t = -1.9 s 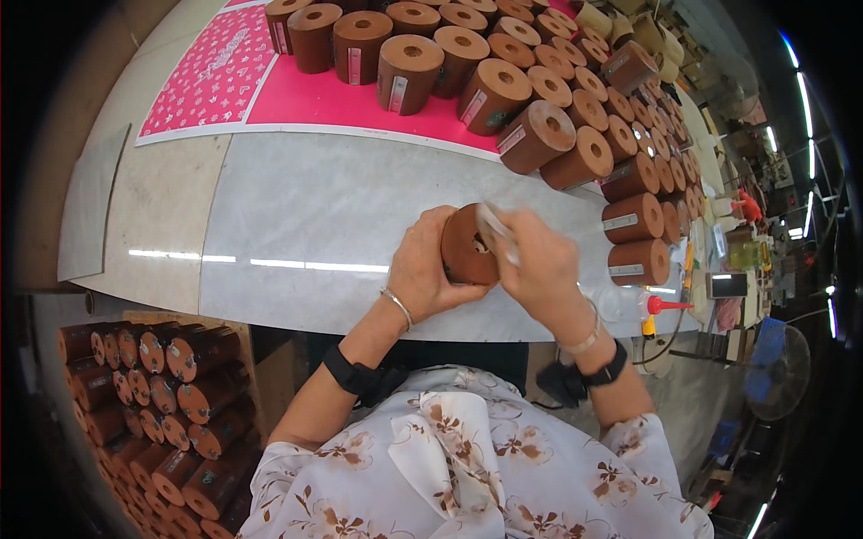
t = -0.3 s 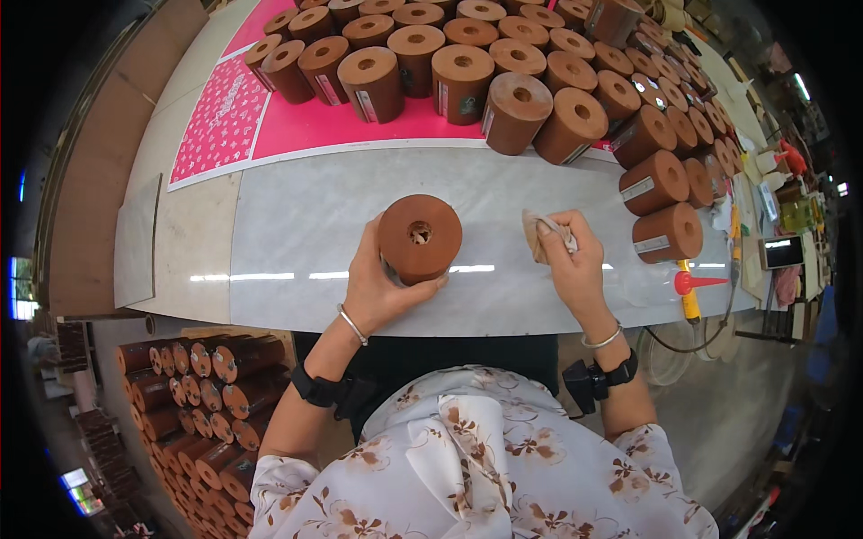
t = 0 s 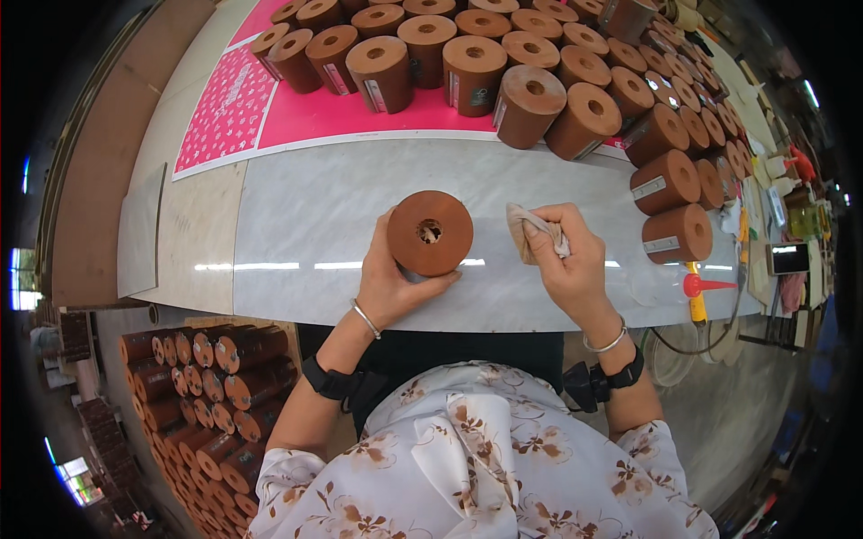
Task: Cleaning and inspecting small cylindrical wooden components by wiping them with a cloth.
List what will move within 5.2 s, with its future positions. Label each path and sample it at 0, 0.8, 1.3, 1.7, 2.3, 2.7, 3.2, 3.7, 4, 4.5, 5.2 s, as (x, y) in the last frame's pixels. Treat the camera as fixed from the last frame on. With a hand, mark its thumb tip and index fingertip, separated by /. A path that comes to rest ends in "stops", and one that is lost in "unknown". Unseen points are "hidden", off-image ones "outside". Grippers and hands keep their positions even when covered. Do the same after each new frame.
brown wooden cylinder with metal strips: (430, 234) (444, 233) (429, 221) (437, 219) (444, 232) (454, 233) (462, 230) (466, 243) (474, 250) (483, 231) (488, 241)
small stained wiping cloth: (533, 233) (527, 236) (469, 215) (424, 266) (460, 209) (492, 187) (442, 234) (471, 220) (504, 218) (436, 260) (488, 232)
left hand: (453, 277)/(416, 209) (450, 265)/(410, 208) (445, 275)/(387, 218) (440, 275)/(389, 218) (448, 274)/(406, 220) (454, 288)/(411, 228) (465, 288)/(416, 235) (466, 294)/(427, 240) (469, 304)/(432, 240) (467, 286)/(444, 229) (484, 300)/(445, 235)
right hand: (533, 228)/(535, 220) (525, 229)/(526, 217) (470, 231)/(469, 211) (434, 275)/(418, 258) (460, 238)/(448, 217) (497, 189)/(501, 185) (455, 244)/(449, 225) (475, 240)/(469, 222) (498, 232)/(501, 224) (461, 262)/(457, 249) (496, 238)/(495, 229)

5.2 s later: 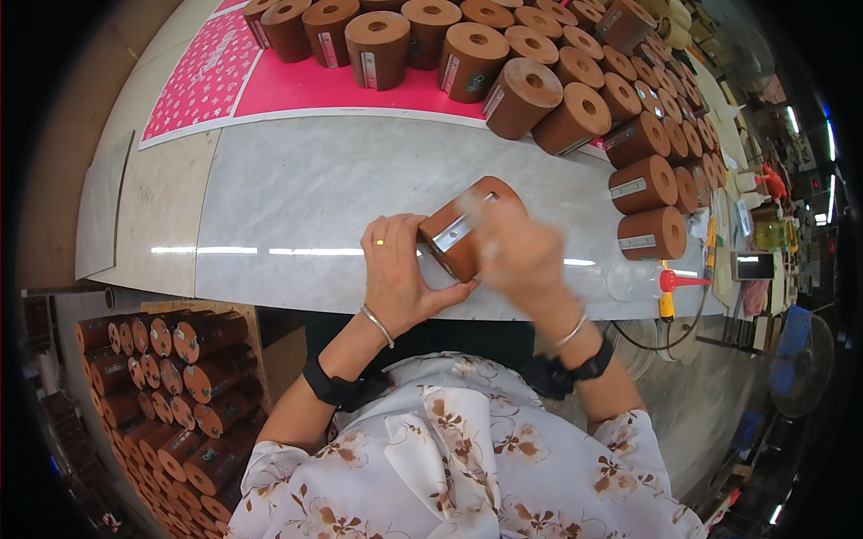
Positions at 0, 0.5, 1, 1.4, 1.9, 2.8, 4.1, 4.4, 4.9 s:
brown wooden cylinder with metal strips: (469, 226) (476, 215) (474, 229) (464, 221) (478, 228) (477, 222) (424, 227) (432, 218) (434, 224)
small stained wiping cloth: (475, 216) (443, 229) (523, 186) (485, 197) (475, 228) (431, 245) (552, 217) (549, 213) (462, 211)
left hand: (462, 287)/(426, 217) (450, 275)/(431, 211) (458, 282)/(432, 214) (455, 275)/(426, 208) (453, 278)/(435, 213) (448, 271)/(430, 209) (425, 269)/(402, 174) (446, 271)/(404, 168) (450, 267)/(414, 191)
right hand: (482, 222)/(483, 213) (464, 243)/(459, 224) (531, 183)/(534, 182) (477, 225)/(484, 223) (486, 221)/(491, 215) (458, 242)/(449, 225) (556, 199)/(551, 209) (549, 200)/(544, 204) (458, 220)/(464, 213)

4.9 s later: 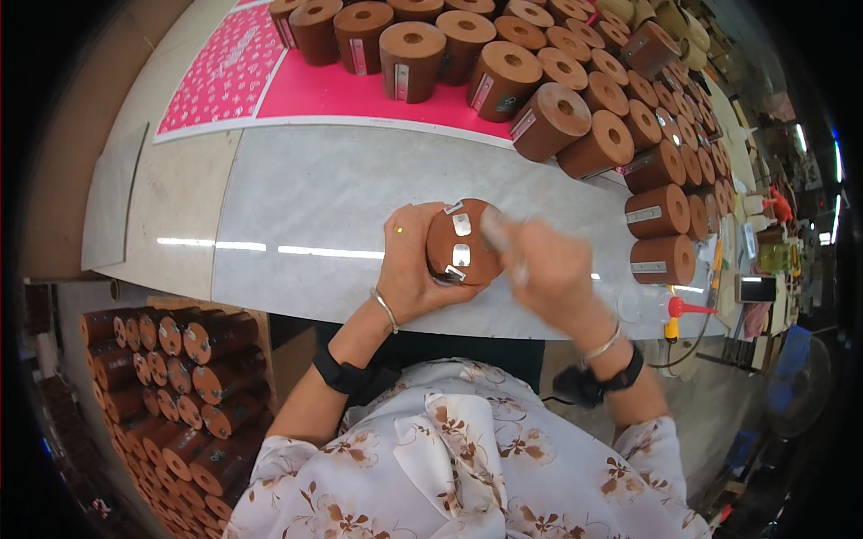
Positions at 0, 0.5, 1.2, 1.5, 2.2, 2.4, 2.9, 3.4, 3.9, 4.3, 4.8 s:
brown wooden cylinder with metal strips: (465, 243) (474, 237) (468, 244) (466, 238) (463, 232) (337, 238) (100, 324) stops
small stained wiping cloth: (499, 234) (448, 252) (515, 245) (503, 208) (568, 259) (571, 259) (575, 267) (581, 273) (585, 271) (581, 278) (565, 274)
left hand: (477, 285)/(449, 209) (478, 283)/(451, 210) (472, 283)/(449, 202) (479, 282)/(454, 208) (469, 287)/(429, 220) (365, 300)/(309, 238) (106, 320)/(78, 317) (111, 319)/(89, 327) (111, 320)/(91, 332) (111, 324)/(92, 338) (89, 277)/(74, 264)
right hand: (494, 243)/(501, 237) (467, 259)/(464, 251) (507, 250)/(503, 233) (498, 212)/(507, 209) (574, 259)/(572, 251) (576, 256)/(575, 249) (570, 261)/(572, 261) (579, 264)/(583, 264) (586, 264)/(588, 264) (583, 272)/(586, 268) (569, 270)/(571, 266)

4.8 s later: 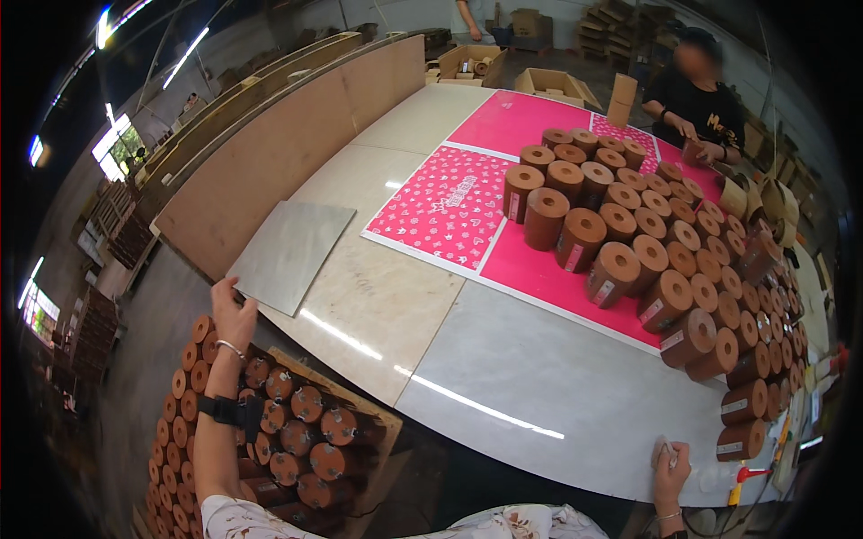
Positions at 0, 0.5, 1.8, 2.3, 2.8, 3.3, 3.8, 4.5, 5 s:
brown wooden cylinder with metal strips: (612, 274) (612, 274) (611, 275) (623, 306) (620, 404) (615, 405) (616, 393) (626, 403) (624, 406)
small stained wiping cloth: (663, 454) (666, 454) (658, 461) (659, 456) (669, 451) (635, 430) (627, 386) (628, 418) (634, 401)
left hand: (248, 302)/(236, 279) (717, 478)/(812, 386) (613, 286)/(577, 241) (628, 323)/(595, 271) (618, 433)/(606, 367) (618, 435)/(603, 376) (624, 427)/(612, 370) (628, 433)/(614, 375) (629, 439)/(617, 379)
right hand: (668, 451)/(669, 448) (663, 450)/(665, 445) (660, 459)/(662, 455) (660, 454)/(663, 451) (672, 448)/(676, 443) (633, 436)/(639, 424) (633, 394)/(636, 381) (635, 417)/(640, 406) (639, 411)/(640, 395)

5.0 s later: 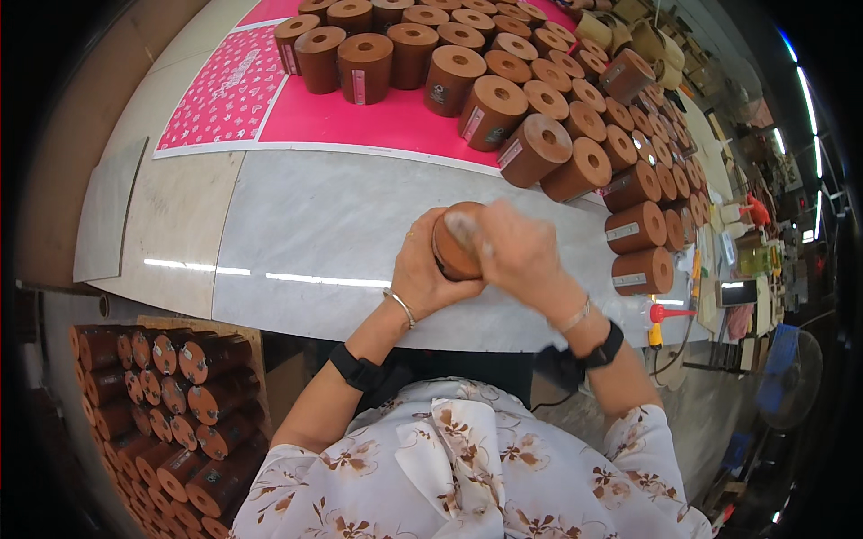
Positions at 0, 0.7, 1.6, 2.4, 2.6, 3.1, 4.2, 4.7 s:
brown wooden cylinder with metal strips: (462, 241) (468, 244) (470, 241) (468, 242) (457, 240) (459, 241) (452, 248) (442, 245)
small stained wiping cloth: (465, 232) (509, 254) (493, 253) (532, 239) (457, 235) (481, 221) (516, 262) (480, 235)
left hand: (485, 281)/(445, 210) (485, 284)/(448, 213) (484, 282)/(448, 211) (485, 281)/(449, 210) (481, 282)/(445, 210) (481, 282)/(447, 211) (465, 282)/(417, 227) (450, 296)/(400, 238)
right hand: (479, 244)/(470, 222) (502, 254)/(511, 246) (492, 264)/(492, 255) (527, 239)/(533, 238) (490, 244)/(489, 232) (477, 232)/(483, 225) (521, 260)/(524, 252) (478, 253)/(479, 238)

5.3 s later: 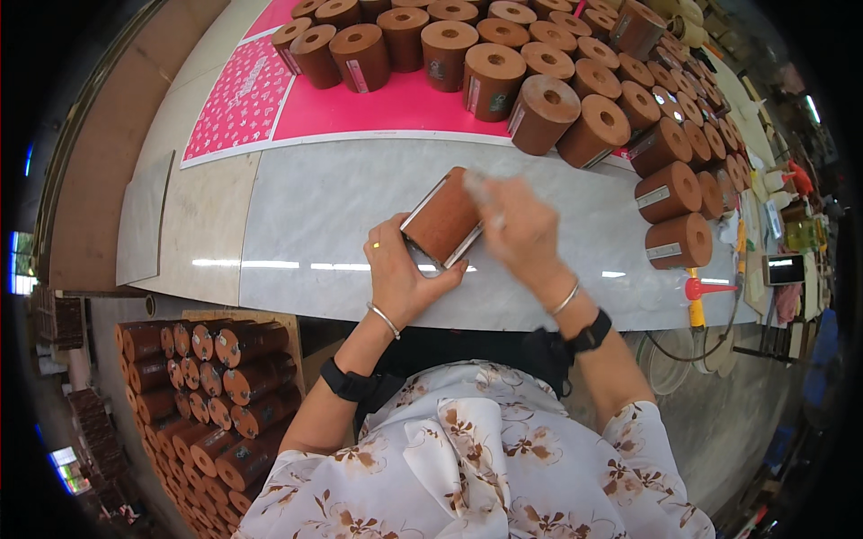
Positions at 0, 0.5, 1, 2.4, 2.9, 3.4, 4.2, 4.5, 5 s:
brown wooden cylinder with metal strips: (445, 217) (470, 234) (475, 243) (498, 248) (495, 249) (497, 243) (498, 253) (496, 255) (505, 260)
small stained wiping cloth: (480, 193) (476, 215) (506, 208) (524, 212) (542, 211) (494, 234) (531, 217) (524, 228) (551, 219)
left hand: (459, 265)/(406, 213) (459, 283)/(435, 221) (477, 289)/(436, 228) (486, 297)/(460, 231) (485, 299)/(455, 231) (481, 283)/(458, 224) (493, 299)/(461, 235) (492, 297)/(466, 237) (492, 305)/(467, 240)
right hand: (483, 209)/(477, 193) (481, 233)/(478, 223) (495, 226)/(492, 208) (506, 233)/(508, 221) (547, 209)/(551, 206) (505, 241)/(501, 223) (522, 231)/(526, 219) (509, 245)/(513, 228) (557, 217)/(563, 216)

